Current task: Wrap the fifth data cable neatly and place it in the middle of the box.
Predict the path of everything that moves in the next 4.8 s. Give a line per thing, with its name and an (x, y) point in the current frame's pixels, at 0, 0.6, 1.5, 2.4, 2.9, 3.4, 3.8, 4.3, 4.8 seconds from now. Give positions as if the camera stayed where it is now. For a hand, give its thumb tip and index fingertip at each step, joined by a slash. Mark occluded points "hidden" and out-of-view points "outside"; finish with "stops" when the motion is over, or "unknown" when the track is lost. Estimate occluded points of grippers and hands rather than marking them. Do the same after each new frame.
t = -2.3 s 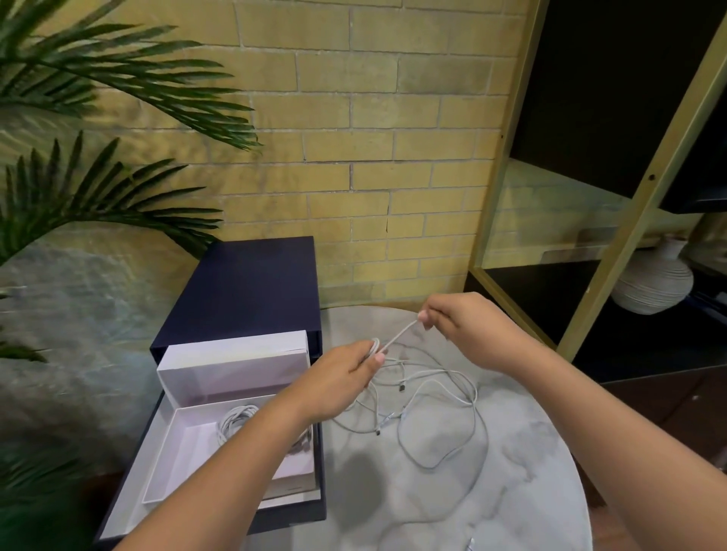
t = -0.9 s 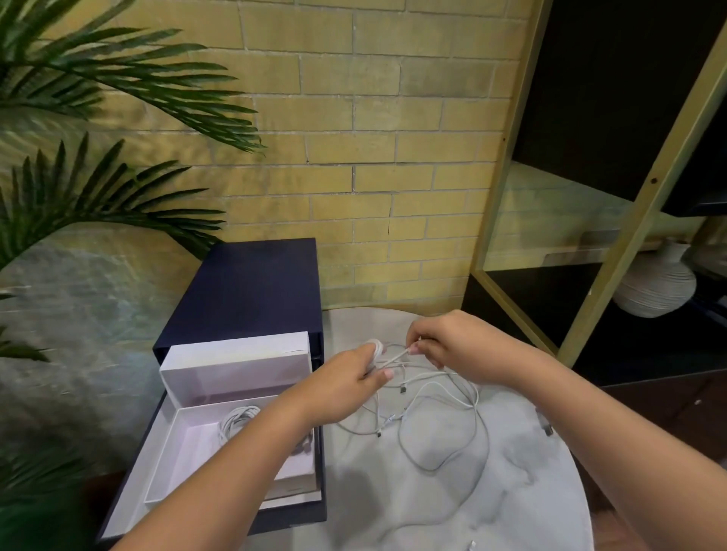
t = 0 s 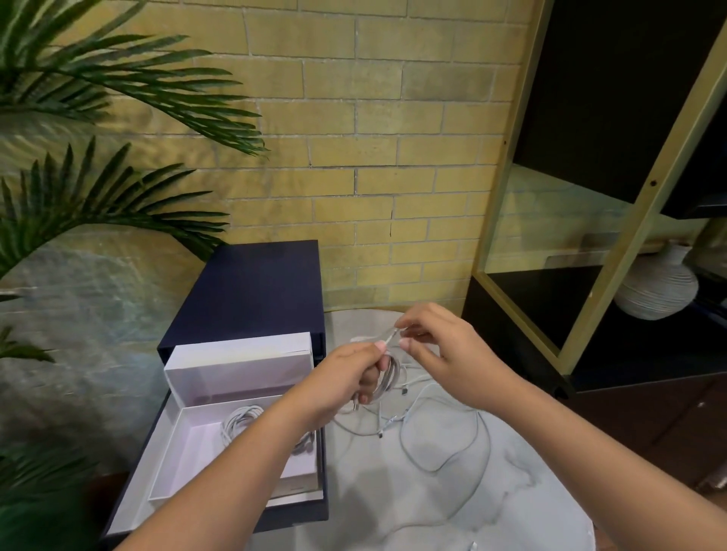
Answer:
white data cable: (386, 366) (392, 366) (398, 356) (386, 343) (394, 360) (376, 356) (375, 359) (380, 361) (374, 379)
left hand: (383, 341)/(382, 371) (391, 333)/(389, 364) (391, 326)/(398, 355) (374, 317)/(384, 343) (383, 328)/(376, 359) (368, 318)/(374, 357) (360, 323)/(380, 336) (380, 325)/(373, 348) (378, 340)/(364, 373)
right hand: (399, 342)/(393, 327) (389, 371)/(387, 355) (394, 376)/(387, 334) (384, 360)/(380, 358) (403, 346)/(396, 362) (387, 361)/(381, 376) (375, 377)/(380, 387) (386, 374)/(380, 385) (403, 355)/(399, 375)

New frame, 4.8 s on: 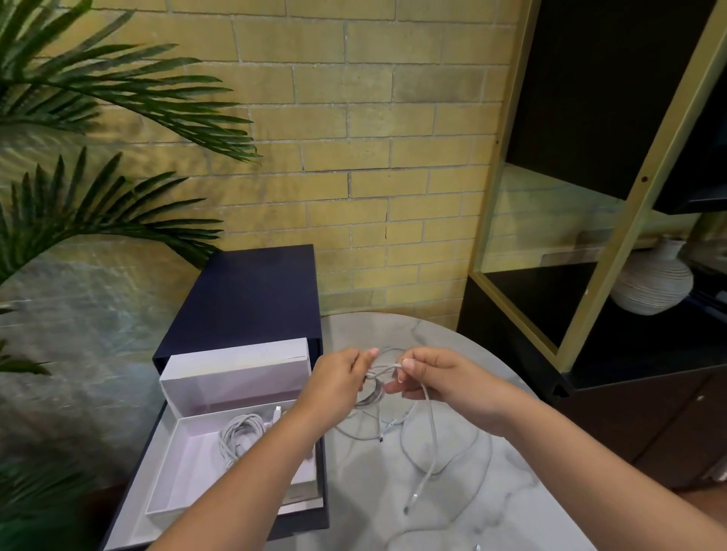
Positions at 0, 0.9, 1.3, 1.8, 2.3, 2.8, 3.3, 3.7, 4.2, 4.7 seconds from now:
white data cable: (371, 384) (382, 360) (386, 364) (392, 366) (389, 367) (395, 371) (396, 380) (388, 390) (385, 396) (379, 362)
left hand: (374, 345)/(362, 378) (374, 313)/(364, 347) (379, 322)/(378, 357) (392, 351)/(390, 364) (394, 351)/(390, 372) (395, 373)/(394, 382) (391, 375)/(384, 384) (380, 374)/(386, 365) (397, 372)/(368, 388) (373, 332)/(361, 368)
right hand: (400, 359)/(396, 379) (392, 347)/(394, 344) (389, 356)/(387, 364) (400, 355)/(392, 365) (398, 368)/(396, 361) (405, 363)/(404, 367) (406, 375)/(408, 383) (400, 378)/(402, 390) (393, 358)/(389, 360) (381, 362)/(385, 351)

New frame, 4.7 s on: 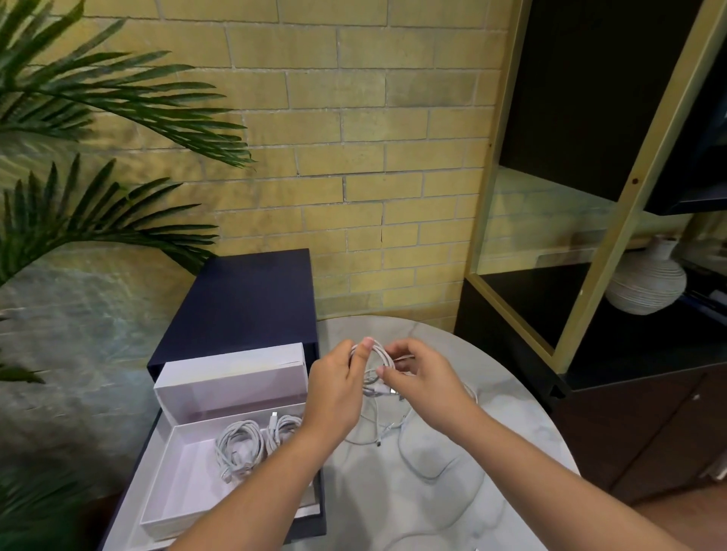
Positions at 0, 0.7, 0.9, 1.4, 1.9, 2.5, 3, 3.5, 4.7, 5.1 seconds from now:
white data cable: (375, 366) (385, 379) (385, 382) (378, 384) (388, 368) (385, 376) (393, 379) (381, 363) stops
left hand: (368, 336)/(357, 372) (375, 360)/(387, 344) (381, 361)/(380, 356) (374, 363)/(363, 374) (388, 360)/(396, 371) (348, 373)/(366, 362) (386, 353)/(376, 386) (366, 343)/(376, 355) (378, 352)/(391, 354) (383, 369)/(381, 341)
right hand: (376, 366)/(380, 355) (388, 368)/(396, 331) (388, 368)/(390, 332) (383, 385)/(387, 370) (400, 364)/(404, 361) (395, 365)/(398, 369) (415, 365)/(407, 365) (381, 364)/(377, 347) (397, 357)/(390, 338) (399, 356)/(387, 342)

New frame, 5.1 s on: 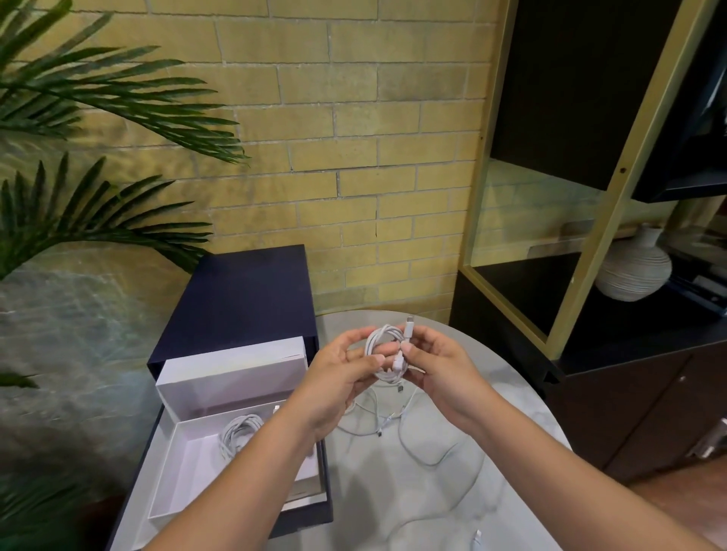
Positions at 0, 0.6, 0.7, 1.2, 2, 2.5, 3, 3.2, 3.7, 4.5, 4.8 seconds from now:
white data cable: (387, 352) (387, 379) (390, 380) (390, 377) (202, 419) (191, 455) (196, 449) (196, 449) (201, 452) (203, 449) (198, 453)
left hand: (386, 357)/(382, 331) (379, 347)/(396, 359) (383, 340)/(400, 359) (371, 340)/(389, 375) (195, 403)/(197, 406) (189, 423)/(182, 439) (201, 439)/(194, 433) (198, 458)/(196, 424) (182, 465)/(199, 423) (207, 463)/(190, 459) (200, 464)/(213, 413)
right hand: (400, 345)/(388, 332) (393, 363)/(390, 349) (392, 366)/(388, 353) (388, 386)/(379, 382) (214, 431)/(223, 410) (283, 429)/(279, 423) (310, 460)/(296, 441) (309, 453)/(296, 437) (304, 440)/(293, 428) stops

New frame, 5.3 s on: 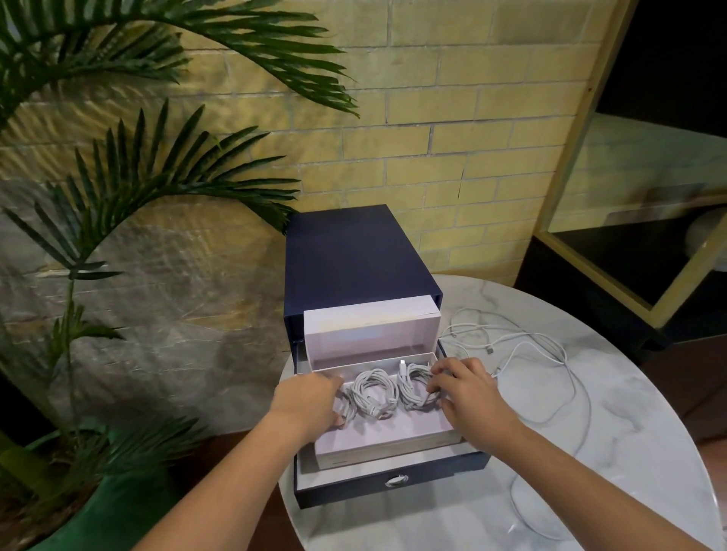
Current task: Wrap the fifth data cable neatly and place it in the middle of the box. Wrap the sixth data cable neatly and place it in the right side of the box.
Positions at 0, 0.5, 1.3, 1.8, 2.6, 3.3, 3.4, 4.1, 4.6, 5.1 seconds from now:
white data cable: (343, 404) (354, 406) (361, 402) stops
white data cable: (524, 345) (524, 345) (536, 357) (580, 337) (588, 333) (581, 306) (583, 300) (590, 266) (567, 304) (588, 295)
left hand: (342, 410)/(342, 383) (353, 376)/(354, 361) (562, 410)/(555, 396) (563, 366)/(564, 388) (613, 269)/(615, 261) (579, 300)/(579, 311) (589, 294)/(590, 312) (623, 249)/(640, 279) (588, 272)/(588, 263) (613, 286)/(600, 312)
right hand: (437, 393)/(424, 383) (450, 386)/(436, 376) (586, 412)/(562, 411) (630, 318)/(613, 315) (608, 335)/(597, 340) (635, 280)/(641, 289) (633, 273)/(640, 282) (610, 275)/(614, 294) (597, 332)/(598, 347) (613, 285)/(621, 295)

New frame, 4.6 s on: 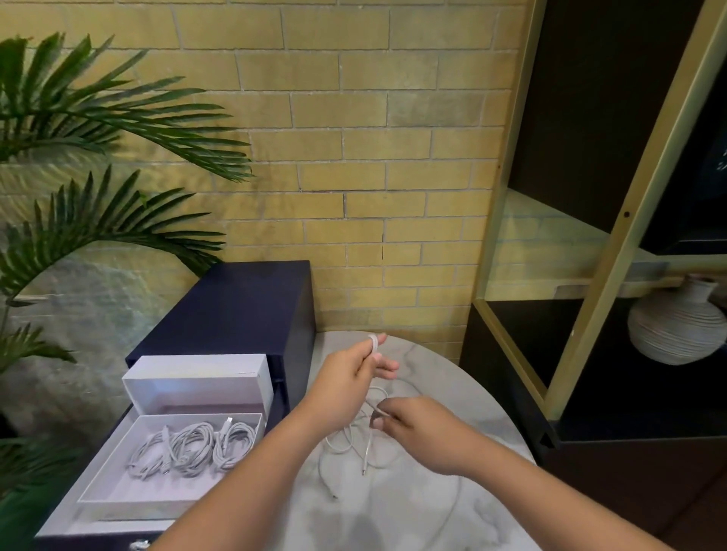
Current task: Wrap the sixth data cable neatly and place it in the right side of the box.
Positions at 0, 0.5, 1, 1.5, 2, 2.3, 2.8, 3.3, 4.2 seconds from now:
white data cable: (373, 381) (387, 374) (375, 345) (364, 337) (346, 343) (355, 356) (368, 361) (363, 343) (373, 384)
left hand: (373, 349)/(388, 339) (385, 367)/(375, 394) (372, 346)/(386, 365) (370, 328)/(389, 310) (345, 350)/(362, 335) (355, 352)/(356, 375) (362, 352)/(367, 381) (366, 322)/(387, 320) (378, 380)/(381, 404)
right hand: (371, 415)/(382, 432) (396, 366)/(401, 377) (413, 345)/(413, 347) (372, 368)/(372, 383) (358, 378)/(351, 395) (364, 350)/(367, 370) (390, 335)/(384, 340) (369, 385)/(365, 397) (403, 365)/(400, 362)

